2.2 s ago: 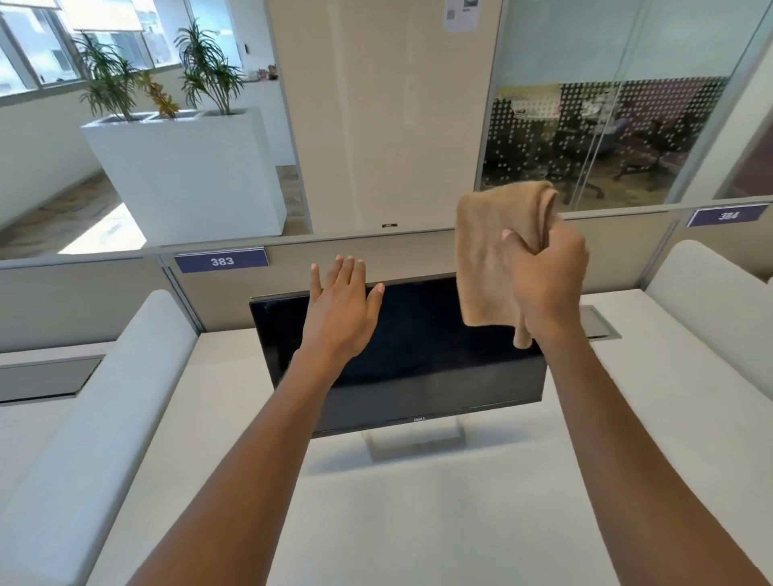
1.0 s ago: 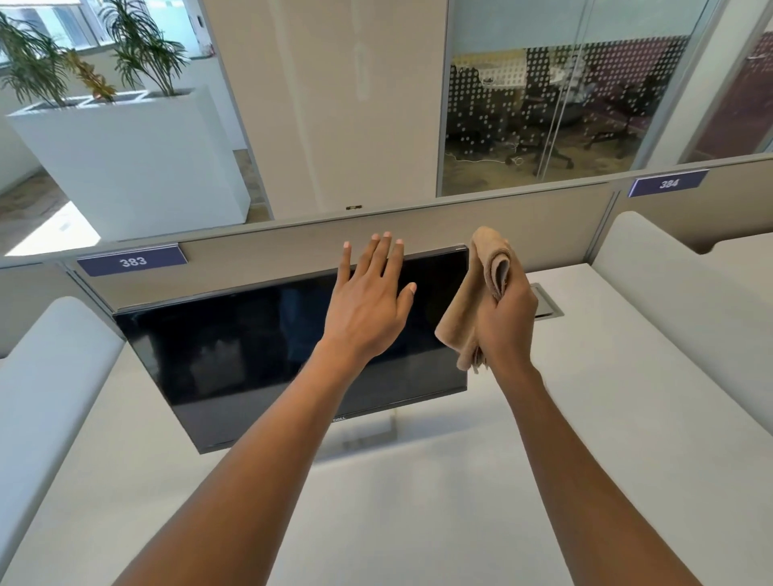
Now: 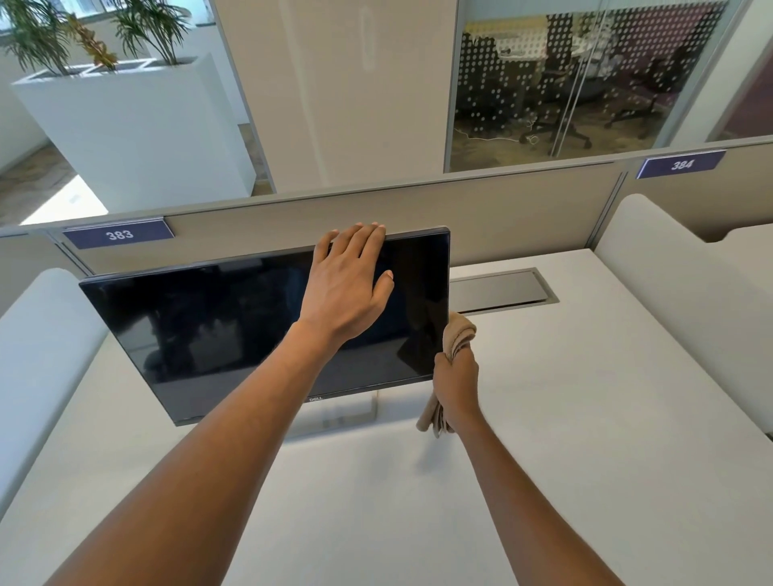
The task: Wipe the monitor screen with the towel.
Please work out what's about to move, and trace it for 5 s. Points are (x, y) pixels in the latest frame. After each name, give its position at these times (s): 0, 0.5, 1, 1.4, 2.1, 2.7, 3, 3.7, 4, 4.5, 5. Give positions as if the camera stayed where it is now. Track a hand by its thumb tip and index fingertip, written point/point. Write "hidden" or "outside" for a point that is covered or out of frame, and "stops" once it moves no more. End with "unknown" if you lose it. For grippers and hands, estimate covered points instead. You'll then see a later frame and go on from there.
brown folded towel: (451, 362) (447, 261) (445, 362) (449, 279) (446, 359) (449, 269) (445, 348) (350, 413) (375, 410) (316, 438) (351, 424)
left hand: (386, 268)/(377, 228) (383, 269)/(378, 226) (384, 267)/(378, 226) (380, 268)/(377, 225) (378, 265)/(378, 229) (354, 260)/(356, 224) (263, 259)/(260, 241) (258, 271)/(256, 266) (258, 274)/(256, 265) (257, 273)/(254, 267) (190, 285)/(184, 257)
right hand: (443, 356)/(444, 350) (428, 269)/(460, 224) (427, 367)/(445, 336) (425, 275)/(443, 246) (424, 356)/(445, 330) (426, 281)/(449, 248) (426, 339)/(462, 311) (310, 394)/(359, 382) (341, 408)/(380, 381) (289, 452)/(308, 404) (332, 441)/(347, 393)

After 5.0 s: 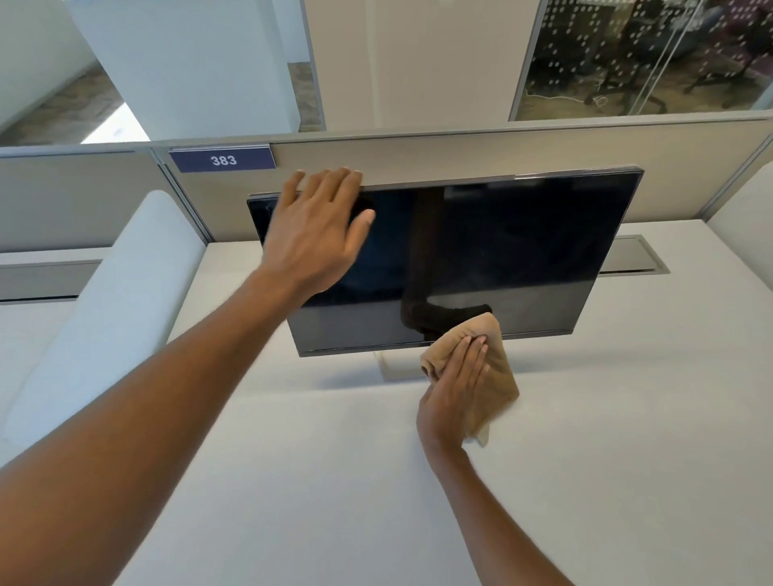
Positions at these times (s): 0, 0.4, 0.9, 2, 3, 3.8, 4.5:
brown folded towel: (475, 372) (420, 385) (339, 395) (502, 433) (458, 406) (497, 406) (468, 401)
left hand: (365, 209)/(351, 178) (310, 219)/(304, 191) (306, 217)/(298, 184) (325, 229)/(306, 184) (373, 404)/(375, 373) (368, 407)/(373, 377) (368, 408)/(374, 378)
right hand: (449, 388)/(475, 341) (396, 390)/(411, 350) (311, 409)/(322, 361) (463, 442)/(469, 404) (413, 405)/(424, 364) (452, 405)/(468, 367) (437, 413)/(436, 369)

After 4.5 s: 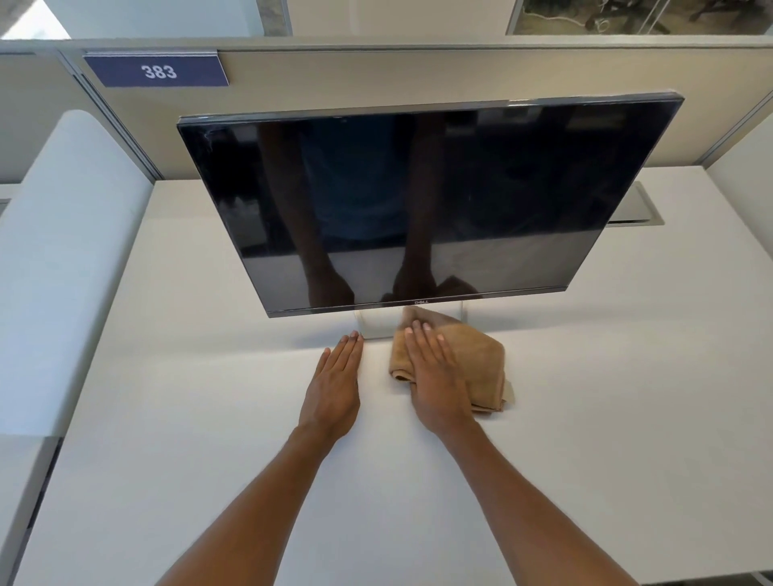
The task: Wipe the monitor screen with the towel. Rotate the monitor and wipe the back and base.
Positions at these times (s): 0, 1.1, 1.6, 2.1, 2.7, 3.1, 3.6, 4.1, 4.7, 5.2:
brown folded towel: (453, 360) (482, 362) (423, 366) (398, 392) (420, 410) (460, 417) (535, 437) (582, 441) (584, 451) (584, 451)
left hand: (348, 368)/(354, 336) (330, 376)/(348, 342) (343, 363)/(349, 340) (360, 356)/(358, 337) (380, 365)/(390, 368) (442, 403)/(415, 373) (512, 449)/(479, 406) (544, 438)/(523, 395) (489, 276)/(463, 232) (368, 150)/(318, 80)
right hand: (420, 371)/(420, 327) (443, 358)/(451, 315) (374, 372)/(384, 327) (391, 353)/(386, 343) (425, 384)/(427, 366) (454, 387)/(461, 362) (524, 414)/(534, 385) (567, 419)/(587, 394) (589, 237)/(606, 212) (612, 102)/(637, 53)

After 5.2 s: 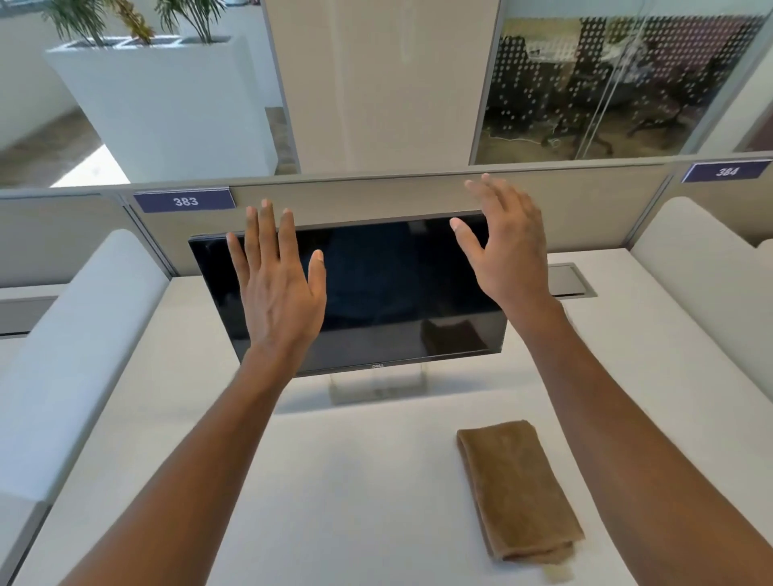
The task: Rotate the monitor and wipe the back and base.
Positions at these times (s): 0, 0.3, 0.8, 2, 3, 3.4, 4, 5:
left hand: (308, 250)/(275, 212) (292, 252)/(266, 223) (288, 249)/(262, 220) (277, 236)/(268, 209) (278, 230)/(257, 201) (287, 224)/(267, 207) (289, 222)/(273, 203) (296, 213)/(285, 204)
right hand: (463, 216)/(477, 188) (487, 216)/(489, 209) (481, 221)/(480, 202) (483, 236)/(488, 218) (465, 245)/(477, 220) (465, 247)/(474, 224) (462, 260)/(473, 238) (461, 268)/(474, 247)

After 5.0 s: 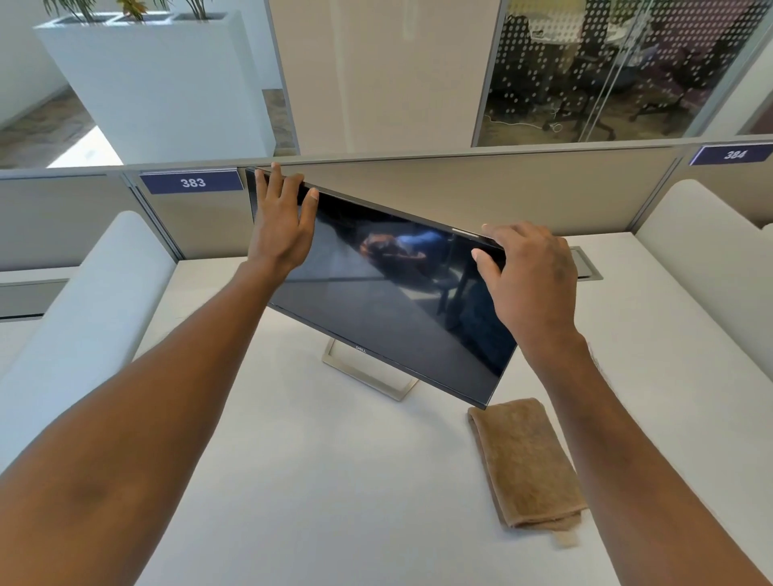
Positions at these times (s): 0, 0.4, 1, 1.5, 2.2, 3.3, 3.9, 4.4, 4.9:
black computer monitor on silver stand: (374, 286) (376, 286) (379, 298) (379, 308) (368, 311) (354, 291) (345, 282) (342, 294) (334, 306)
left hand: (314, 193)/(301, 184) (328, 191)/(284, 176) (334, 190)/(299, 170) (341, 190)/(318, 184) (343, 200)/(345, 176) (357, 204)/(376, 179) (368, 203)/(393, 179) (367, 204)/(395, 178) (327, 231)/(340, 200)
right hand: (482, 247)/(494, 226) (484, 253)/(482, 228) (474, 271)/(471, 253) (451, 286)/(447, 261) (406, 313)/(403, 291) (311, 378)/(333, 307) (229, 423)/(288, 376) (300, 356)/(327, 311) (471, 433)/(494, 402)

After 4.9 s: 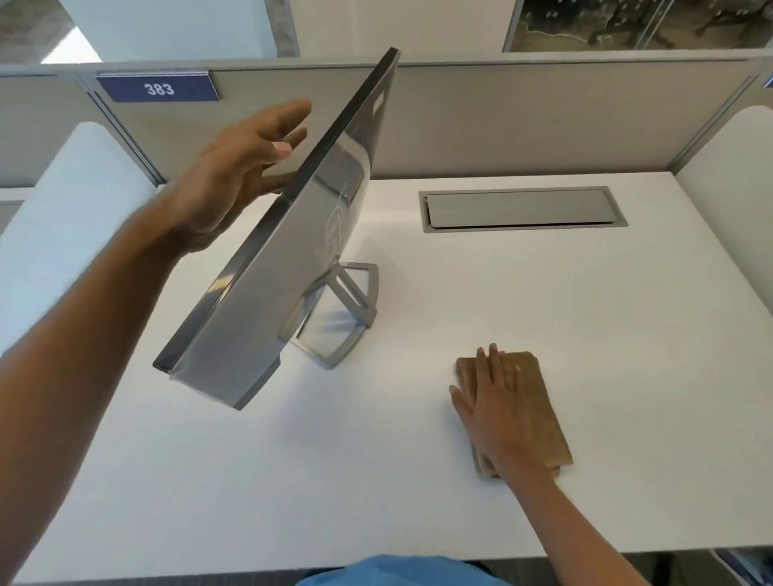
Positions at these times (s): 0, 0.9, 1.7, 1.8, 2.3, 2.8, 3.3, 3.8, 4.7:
brown folded towel: (513, 413) (393, 422) (332, 363) (337, 364) (332, 357) (345, 364) (347, 367) (349, 362) (397, 353)
left hand: (284, 149)/(309, 110) (253, 273)/(280, 199) (331, 456)/(361, 414) (317, 464)/(337, 417) (305, 426)/(304, 367) (309, 431)/(274, 402) (308, 433)/(275, 404) (307, 433)/(274, 403) (339, 389)/(321, 352)
right hand: (457, 385)/(485, 355) (361, 441)/(360, 389) (303, 396)/(298, 347) (309, 401)/(305, 349) (295, 394)/(289, 346) (321, 396)/(312, 353) (324, 402)/(316, 357) (325, 394)/(315, 351) (386, 359)/(391, 325)

